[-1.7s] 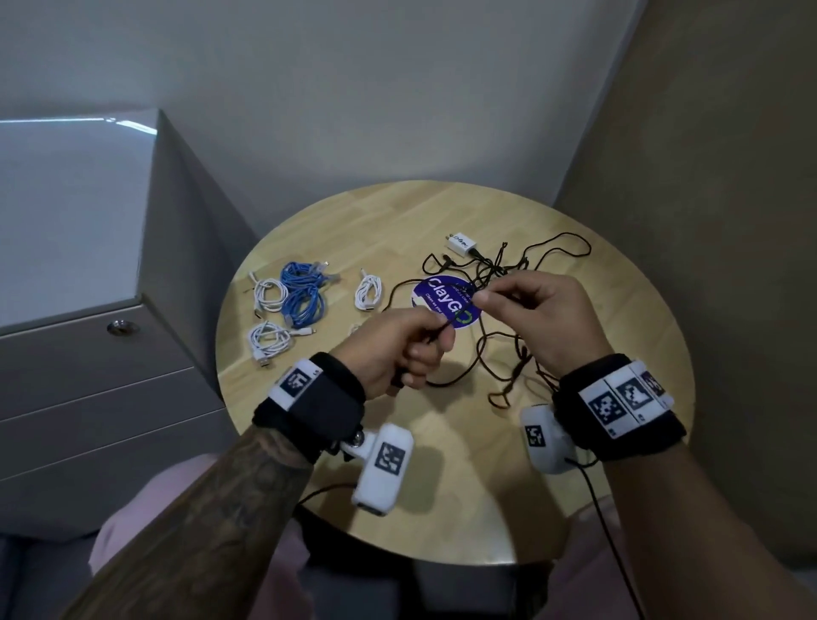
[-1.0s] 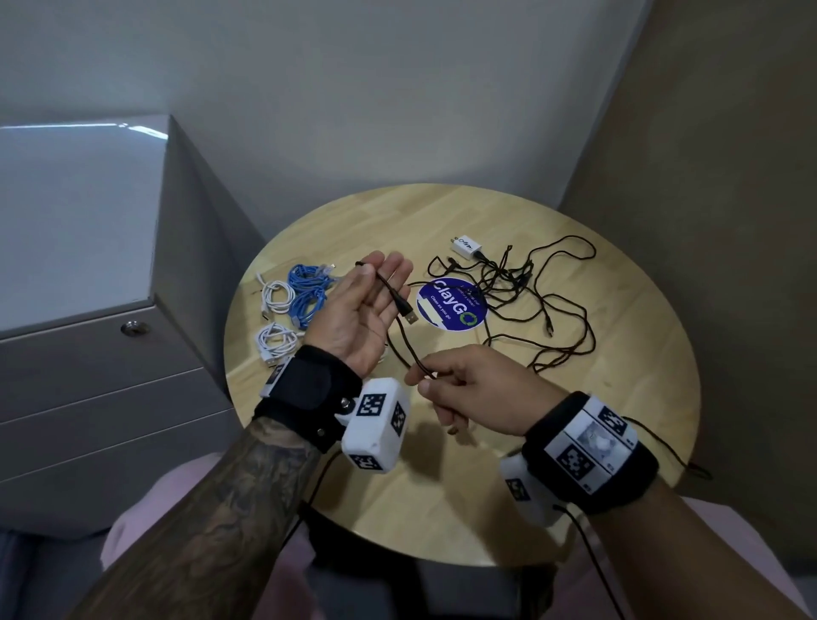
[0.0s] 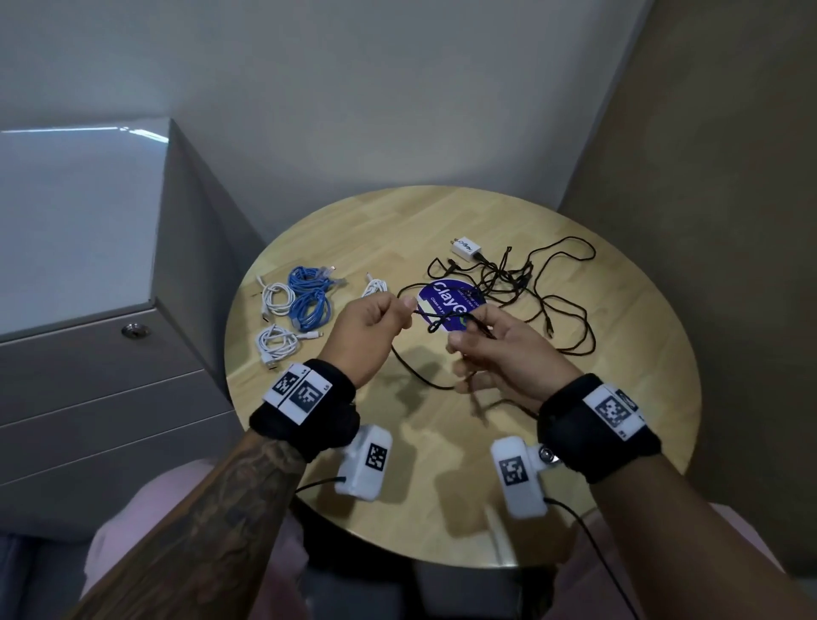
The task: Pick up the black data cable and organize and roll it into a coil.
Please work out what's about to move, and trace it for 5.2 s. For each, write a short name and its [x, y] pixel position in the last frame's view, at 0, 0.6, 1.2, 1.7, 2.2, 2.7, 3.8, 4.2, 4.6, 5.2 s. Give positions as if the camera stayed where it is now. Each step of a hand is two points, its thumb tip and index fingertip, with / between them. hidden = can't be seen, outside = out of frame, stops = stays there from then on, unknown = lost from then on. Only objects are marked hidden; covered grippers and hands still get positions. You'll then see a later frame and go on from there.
black data cable: [434, 320] [381, 282] [442, 352] [442, 337] [422, 341] [404, 332] [402, 317] [453, 345] [401, 310] [434, 352]
left hand: [409, 296]/[404, 329] [290, 257]/[286, 276] [419, 297]/[412, 328] [443, 332]/[441, 349] [429, 306]/[440, 299] [407, 298]/[421, 301] [392, 293]/[406, 282] [458, 334]/[473, 355] [383, 284]/[401, 270] [455, 317]/[456, 357]
right hand: [448, 336]/[468, 328] [554, 293]/[554, 331] [457, 325]/[432, 360] [489, 297]/[487, 324] [481, 307]/[482, 330] [456, 336]/[470, 360] [423, 369]/[432, 397] [481, 309]/[476, 325] [431, 359]/[423, 379] [472, 320]/[478, 329]

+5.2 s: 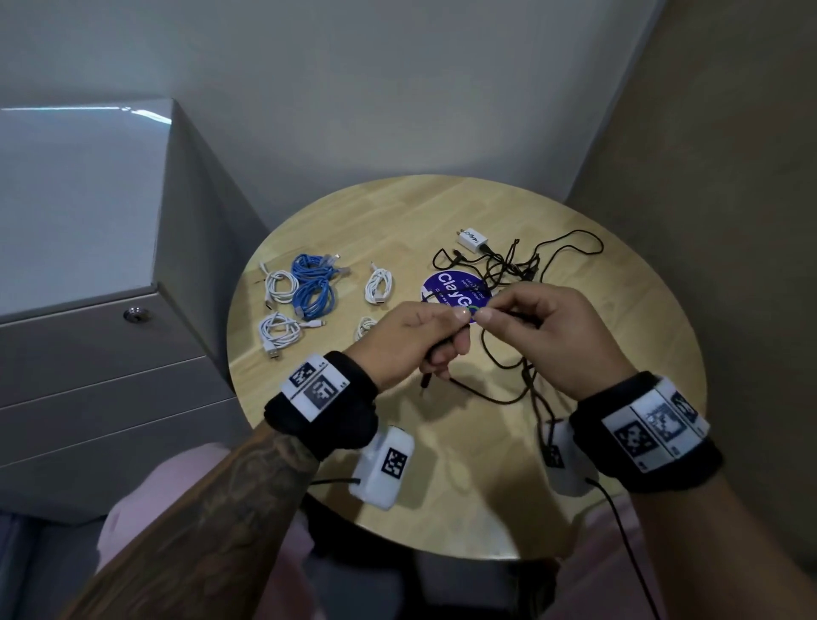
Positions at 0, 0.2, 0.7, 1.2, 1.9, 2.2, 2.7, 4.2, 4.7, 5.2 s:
black data cable: [440, 343] [424, 302] [421, 328] [425, 318] [359, 291] [405, 341] [445, 345] [404, 309] [414, 306] [387, 297]
left hand: [463, 308]/[464, 348] [409, 262]/[413, 289] [419, 287]/[432, 293] [439, 322]/[421, 340] [364, 284]/[347, 302] [409, 319]/[391, 338] [427, 323]/[436, 332] [398, 281]/[412, 280] [393, 264]/[397, 287] [375, 270]/[393, 265]
right hand: [480, 311]/[486, 321] [487, 309]/[495, 324] [424, 370]/[437, 383] [485, 305]/[473, 325] [600, 260]/[598, 303] [607, 264]/[606, 313] [600, 271]/[598, 312] [429, 366]/[424, 376] [457, 319]/[450, 329] [427, 359]/[423, 369]

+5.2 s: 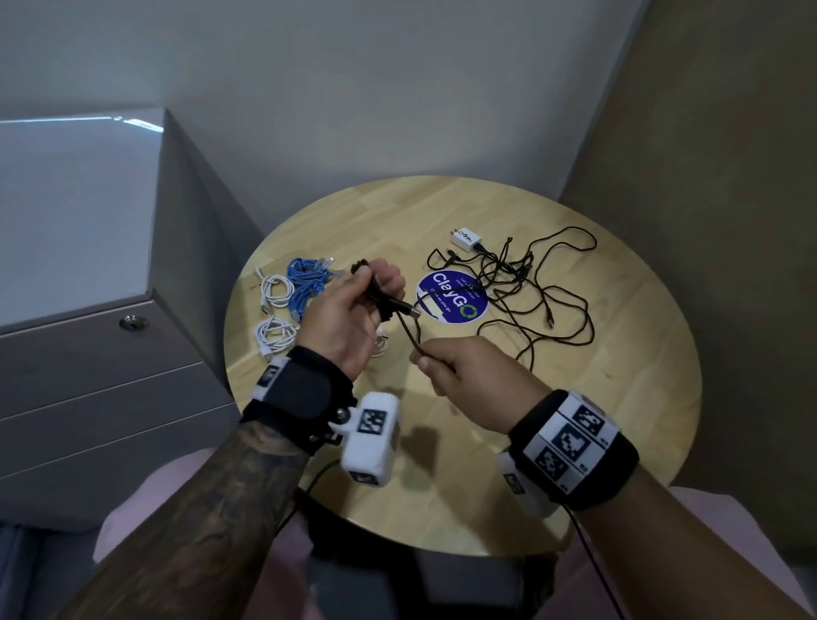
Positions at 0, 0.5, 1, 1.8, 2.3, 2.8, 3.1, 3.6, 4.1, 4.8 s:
black data cable: [380, 298] [448, 344] [428, 328] [434, 322] [451, 353] [434, 344] [439, 347] stops
left hand: [368, 272]/[386, 267] [458, 319]/[455, 352] [428, 292]/[445, 319] [415, 303]/[424, 308] [438, 336]/[448, 331] [432, 323]/[430, 324] [432, 327]/[436, 322] [435, 316]/[436, 321] [438, 322]/[441, 334] [443, 330]/[441, 314]
right hand: [422, 358]/[419, 369] [470, 310]/[456, 311] [456, 313]/[436, 295] [460, 302]/[447, 292] [473, 323]/[464, 314] [443, 343]/[432, 311] [437, 335]/[443, 315] [448, 327]/[447, 320] [445, 336]/[450, 323] [442, 329]/[441, 328]

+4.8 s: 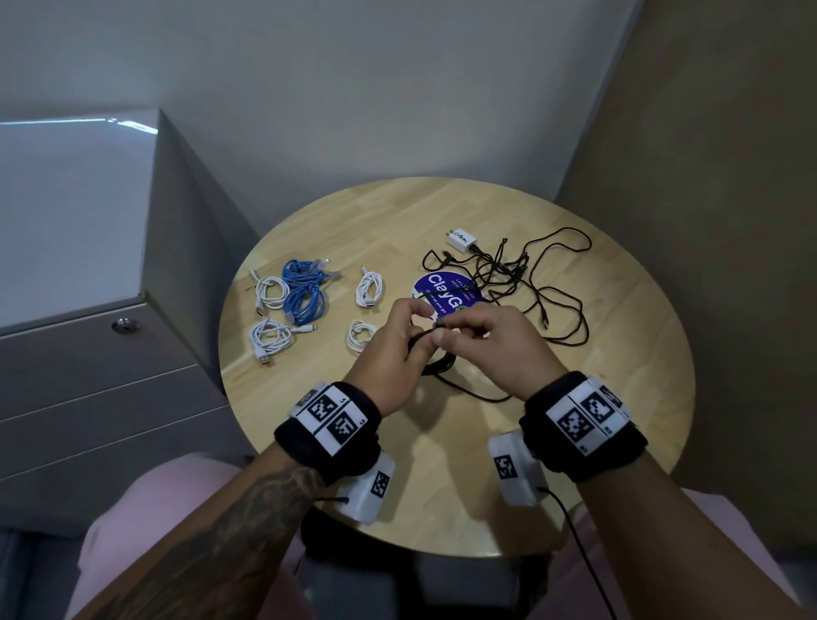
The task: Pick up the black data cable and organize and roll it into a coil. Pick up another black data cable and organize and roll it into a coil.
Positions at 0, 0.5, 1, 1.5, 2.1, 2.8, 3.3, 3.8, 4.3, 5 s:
black data cable: [435, 352] [444, 341] [453, 344] [410, 351] [322, 356] [334, 364] [388, 335] [406, 330] [404, 329] [398, 342]
left hand: [437, 331]/[435, 316] [448, 333]/[453, 323] [448, 338]/[457, 331] [407, 326]/[418, 322] [311, 335]/[304, 349] [332, 363]/[312, 362] [386, 333]/[379, 322] [411, 332]/[410, 325] [397, 320]/[403, 312] [390, 322]/[402, 325]
right hand: [436, 330]/[435, 329] [470, 299]/[466, 300] [466, 298]/[457, 317] [424, 328]/[422, 320] [500, 344]/[500, 340] [425, 349]/[426, 337] [411, 333]/[408, 323] [414, 322]/[412, 320] [423, 321]/[412, 314] [414, 329]/[420, 334]

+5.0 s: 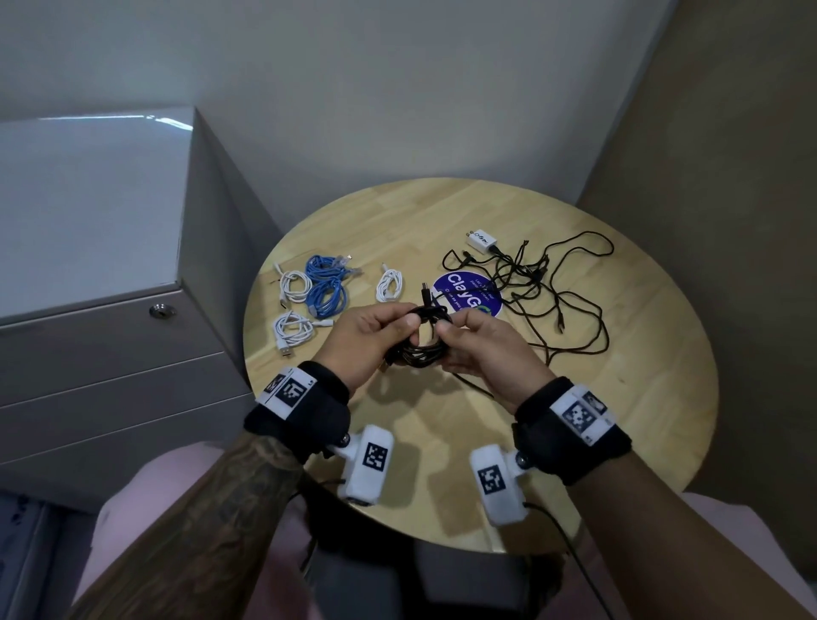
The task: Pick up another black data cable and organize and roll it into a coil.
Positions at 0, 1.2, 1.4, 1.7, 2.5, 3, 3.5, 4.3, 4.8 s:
black data cable: [420, 336] [450, 349] [421, 333] [412, 331] [336, 338] stops
black data cable: [530, 322] [530, 322] [530, 322] [530, 322] [512, 348] [533, 349] [532, 303] [557, 247] [620, 190]
left hand: [412, 317]/[424, 320] [437, 336]/[444, 345] [411, 318]/[421, 324] [397, 318]/[409, 323] [322, 313]/[322, 329] [479, 336]/[475, 314] [519, 341]/[512, 317] [497, 266]/[496, 253] [509, 255]/[500, 273]
right hand: [435, 325]/[441, 330] [484, 285]/[466, 303] [430, 329]/[432, 340] [425, 330]/[412, 331] [513, 329]/[521, 321] [527, 303]/[525, 320] [550, 264]/[528, 251] [580, 220]/[569, 246] [682, 182]/[663, 205]

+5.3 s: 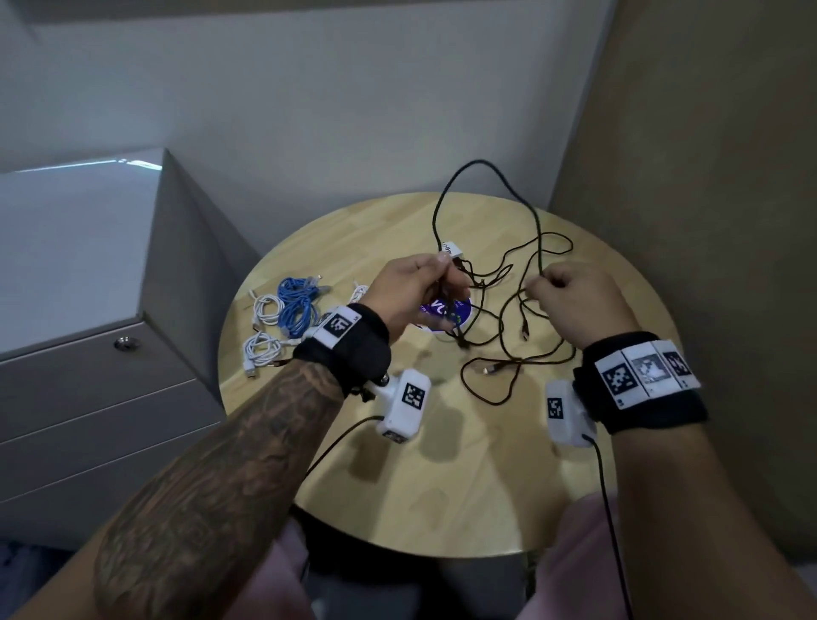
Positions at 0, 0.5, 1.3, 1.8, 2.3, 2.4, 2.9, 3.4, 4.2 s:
black data cable: [504, 185] [445, 366] [431, 328] [375, 384] [367, 385] [372, 375] [421, 351] [366, 354] [367, 349]
left hand: [446, 254]/[458, 281] [456, 388]/[460, 375] [374, 333]/[363, 353] [353, 304]/[369, 296] [348, 303]/[364, 295] [348, 307]/[363, 300] [418, 354]/[438, 372] [352, 317]/[364, 306] [356, 315]/[374, 307]
right hand: [531, 275]/[540, 302] [439, 332]/[441, 330] [496, 302]/[500, 329] [393, 411]/[416, 435] [386, 397]/[409, 426] [396, 381]/[422, 408] [442, 314]/[454, 326] [388, 393]/[381, 404] [391, 377]/[389, 390]

